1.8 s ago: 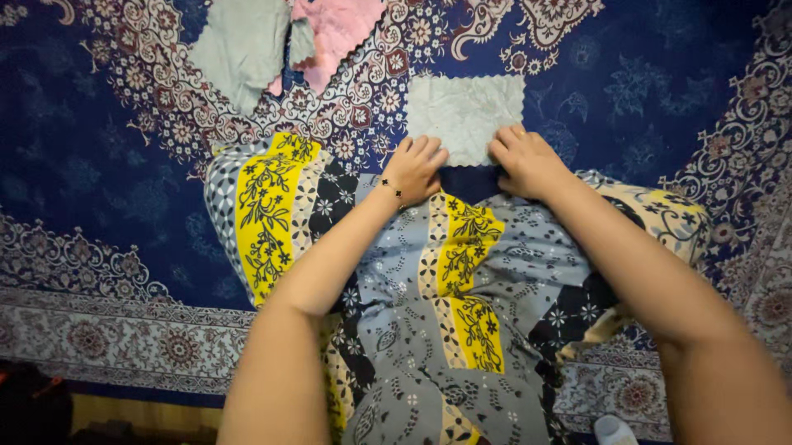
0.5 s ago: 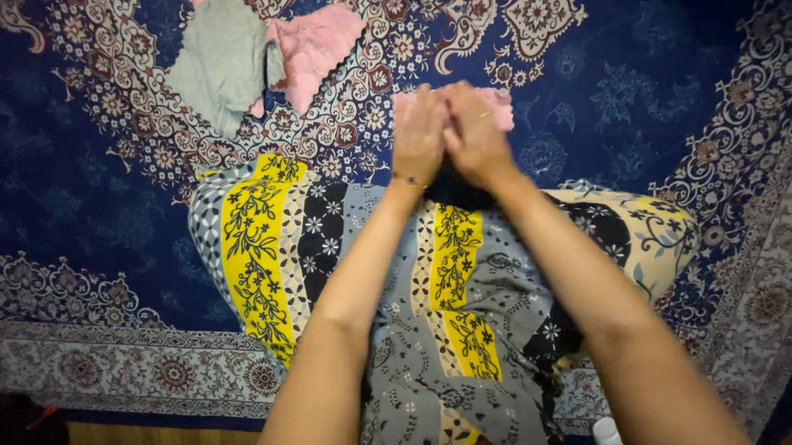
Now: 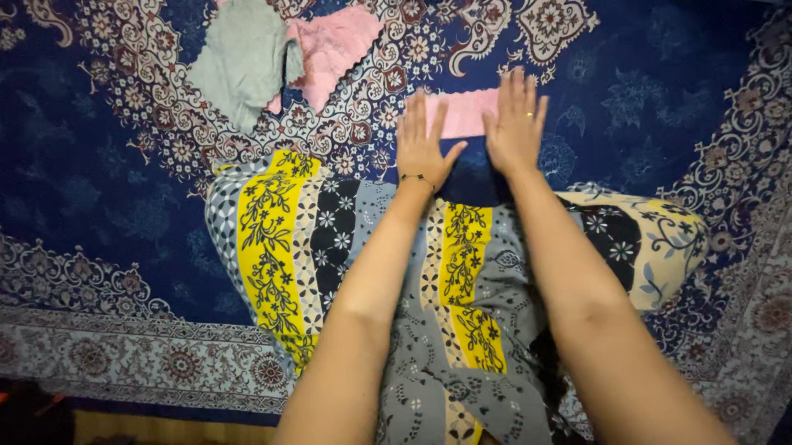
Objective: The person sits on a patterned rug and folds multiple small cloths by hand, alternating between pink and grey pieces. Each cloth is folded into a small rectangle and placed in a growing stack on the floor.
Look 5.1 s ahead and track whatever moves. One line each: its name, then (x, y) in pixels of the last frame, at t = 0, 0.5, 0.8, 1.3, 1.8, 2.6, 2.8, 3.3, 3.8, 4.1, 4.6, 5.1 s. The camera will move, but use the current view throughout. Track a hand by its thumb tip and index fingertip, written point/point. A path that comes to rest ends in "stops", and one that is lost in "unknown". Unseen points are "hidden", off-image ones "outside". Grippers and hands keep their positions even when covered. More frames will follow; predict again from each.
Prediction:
pink and grey cloth: (465, 114) (464, 111) (451, 115) (430, 117) (434, 109) (430, 89) outside outside outside outside stops
pink and grey cloth: (332, 49) (332, 49) (332, 49) (332, 49) (332, 49) (332, 49) (332, 49) (332, 49) (332, 49) (332, 49) (332, 49) (404, 136)
left hand: (465, 141)/(443, 96) (471, 163)/(461, 122) (426, 117)/(439, 112) (419, 115)/(415, 117) (452, 143)/(440, 101) (426, 100)/(392, 72) outside outside outside outside (330, 57)/(300, 11) (414, 189)/(403, 184)
right hand: (485, 112)/(511, 72) (497, 114)/(516, 112) (469, 123)/(489, 93) (438, 136)/(441, 97) (433, 144)/(437, 104) (447, 91)/(456, 81) outside outside outside outside (430, 42)/outside (442, 154)/(459, 115)

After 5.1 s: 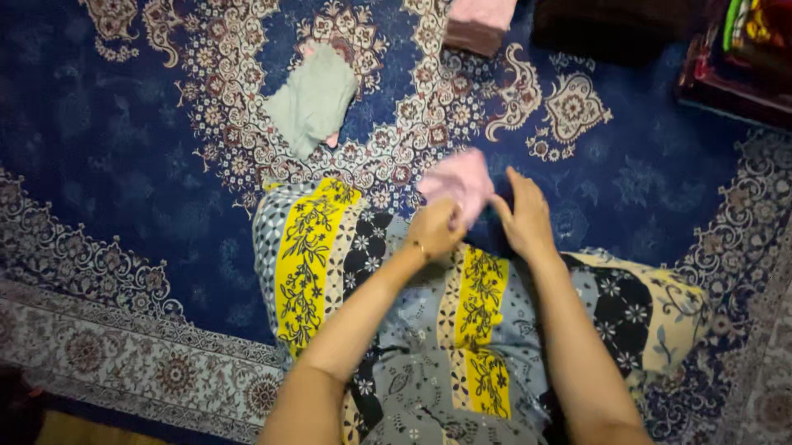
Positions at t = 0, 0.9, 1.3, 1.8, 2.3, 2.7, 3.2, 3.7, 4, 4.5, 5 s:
pink and grey cloth: (458, 183) (505, 166) (502, 184) (497, 177) (500, 178) (496, 175) (495, 179) (495, 184) (499, 184) (497, 181) (505, 178)
left hand: (462, 227)/(452, 222) (486, 139)/(490, 132) (448, 211)/(464, 195) (494, 181)/(488, 149) (476, 138)/(467, 133) (489, 177)/(492, 149) (479, 220)/(478, 187) (454, 215)/(455, 205) (462, 181)/(457, 173) (458, 167)/(449, 165) (489, 188)/(492, 164)
right hand: (493, 200)/(513, 171) (534, 167)/(542, 154) (514, 228)/(520, 205) (494, 178)/(511, 147) (544, 156)/(555, 145) (480, 171)/(494, 141) (512, 206)/(528, 172) (530, 213)/(529, 206) (545, 179)/(542, 182) (537, 174)/(547, 175) (498, 180)/(512, 157)

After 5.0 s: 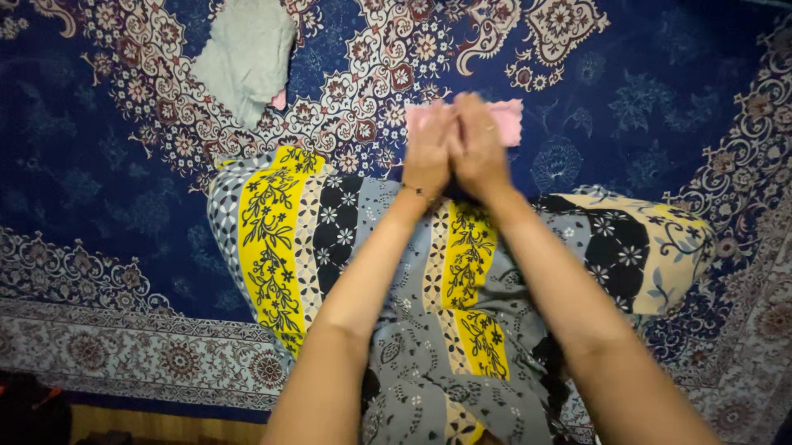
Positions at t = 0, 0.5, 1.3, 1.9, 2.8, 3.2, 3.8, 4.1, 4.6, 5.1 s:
pink and grey cloth: (464, 124) (459, 127) (438, 122) (423, 121) (430, 122) (425, 127) outside outside outside outside
left hand: (448, 138)/(448, 110) (454, 160)/(453, 115) (439, 134)/(435, 126) (419, 126)/(406, 123) (451, 148)/(423, 100) (414, 142)/(378, 113) (360, 90)/(352, 69) (360, 48)/(353, 28) (385, 11)/outside outside
right hand: (455, 130)/(467, 99) (465, 129)/(485, 96) (451, 139)/(472, 114) (429, 145)/(434, 107) (424, 149)/(442, 103) (448, 134)/(462, 118) outside outside outside outside

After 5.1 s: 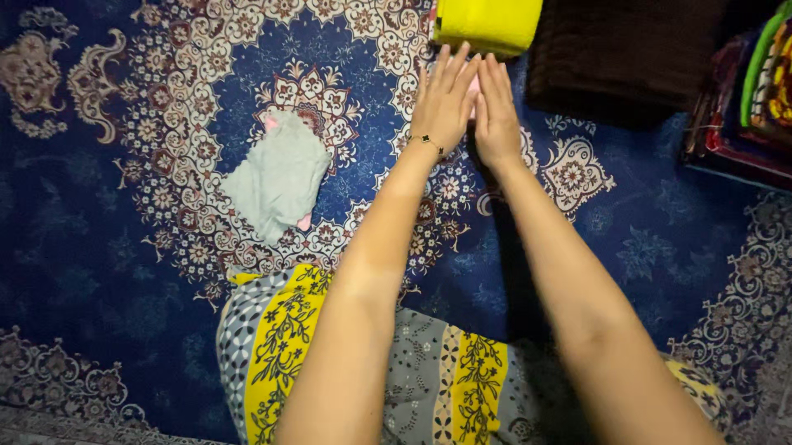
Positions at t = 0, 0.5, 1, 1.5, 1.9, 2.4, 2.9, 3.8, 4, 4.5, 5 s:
pink and grey cloth: (474, 84) (464, 80) (440, 99) (440, 99) (440, 99) hidden hidden hidden hidden hidden hidden
pink and grey cloth: (277, 176) (277, 176) (277, 176) (277, 176) (267, 178) (424, 268) (429, 279) (507, 253) (504, 254) (480, 259) (465, 257)
pink and grey cloth: hidden hidden hidden hidden hidden (381, 280) (389, 257) (297, 225) (290, 232) stops
left hand: (472, 90)/(474, 54) (474, 95)/(453, 46) (420, 229)/(395, 197) (358, 235)/(341, 214) (281, 219)/(266, 217) (463, 335)/(467, 322) (396, 272)/(378, 257) (284, 226)/(286, 230) (335, 242)/(301, 245) (446, 251)/(434, 245) (421, 246)/(408, 238)
right hand: (478, 92)/(480, 58) (486, 88)/(497, 53) (449, 256)/(466, 228) (456, 280)/(456, 266) (451, 282)/(457, 268) (455, 274)/(454, 260) (413, 315)/(423, 290) (522, 265)/(515, 251) (455, 298)/(445, 304) (513, 241)/(530, 246) (515, 250)/(531, 243)

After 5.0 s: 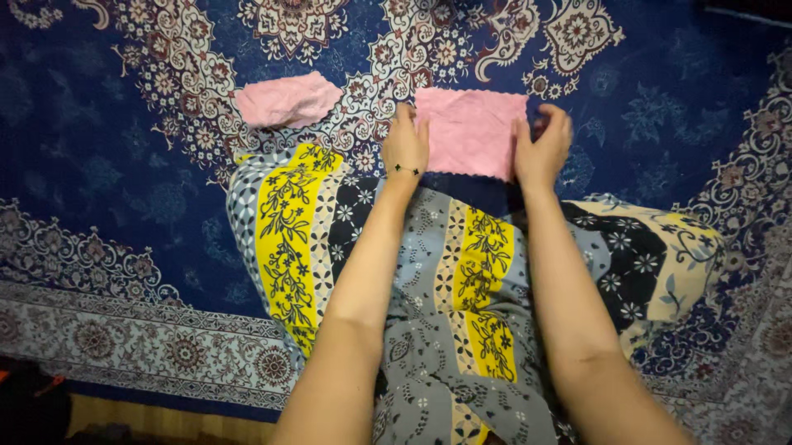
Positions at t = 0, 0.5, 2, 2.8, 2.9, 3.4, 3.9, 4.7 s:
pink and grey cloth: (470, 132) (472, 137) (474, 136) (482, 138) (482, 138) (477, 130) (487, 129) (457, 131)
left hand: (425, 124)/(412, 117) (455, 142)/(459, 102) (437, 127)/(425, 121) (464, 149)/(465, 130) (465, 157)/(468, 124) (455, 142)/(431, 93) (468, 144)/(470, 131) (437, 133)/(429, 124)
right hand: (523, 120)/(540, 113) (461, 137)/(470, 105) (515, 131)/(525, 128) (469, 145)/(481, 113) (456, 154)/(470, 118) (498, 129)/(551, 106) (506, 130)/(533, 114) (453, 152)/(457, 118)

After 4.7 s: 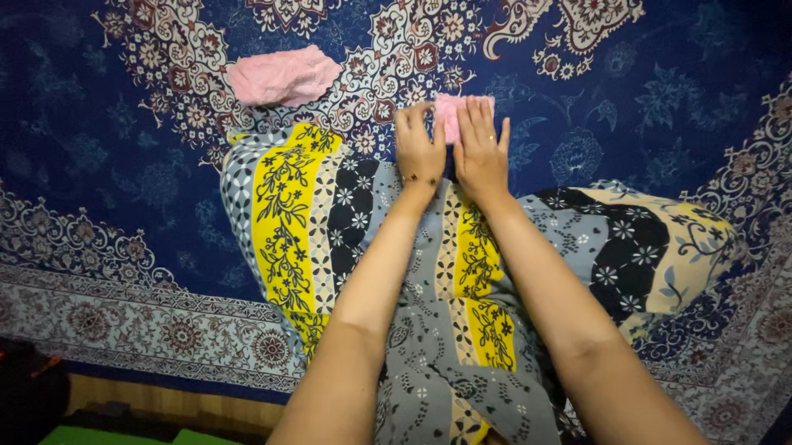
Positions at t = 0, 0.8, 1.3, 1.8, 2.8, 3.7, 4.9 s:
pink and grey cloth: (462, 119) (462, 118) (450, 64) outside outside outside outside
left hand: (441, 120)/(432, 111) (463, 142)/(425, 96) (403, 82)/(387, 66) outside outside outside (390, 97)/(366, 80)
right hand: (457, 141)/(462, 105) (473, 136)/(499, 99) (474, 63)/(484, 57) outside outside outside (514, 111)/(478, 109)

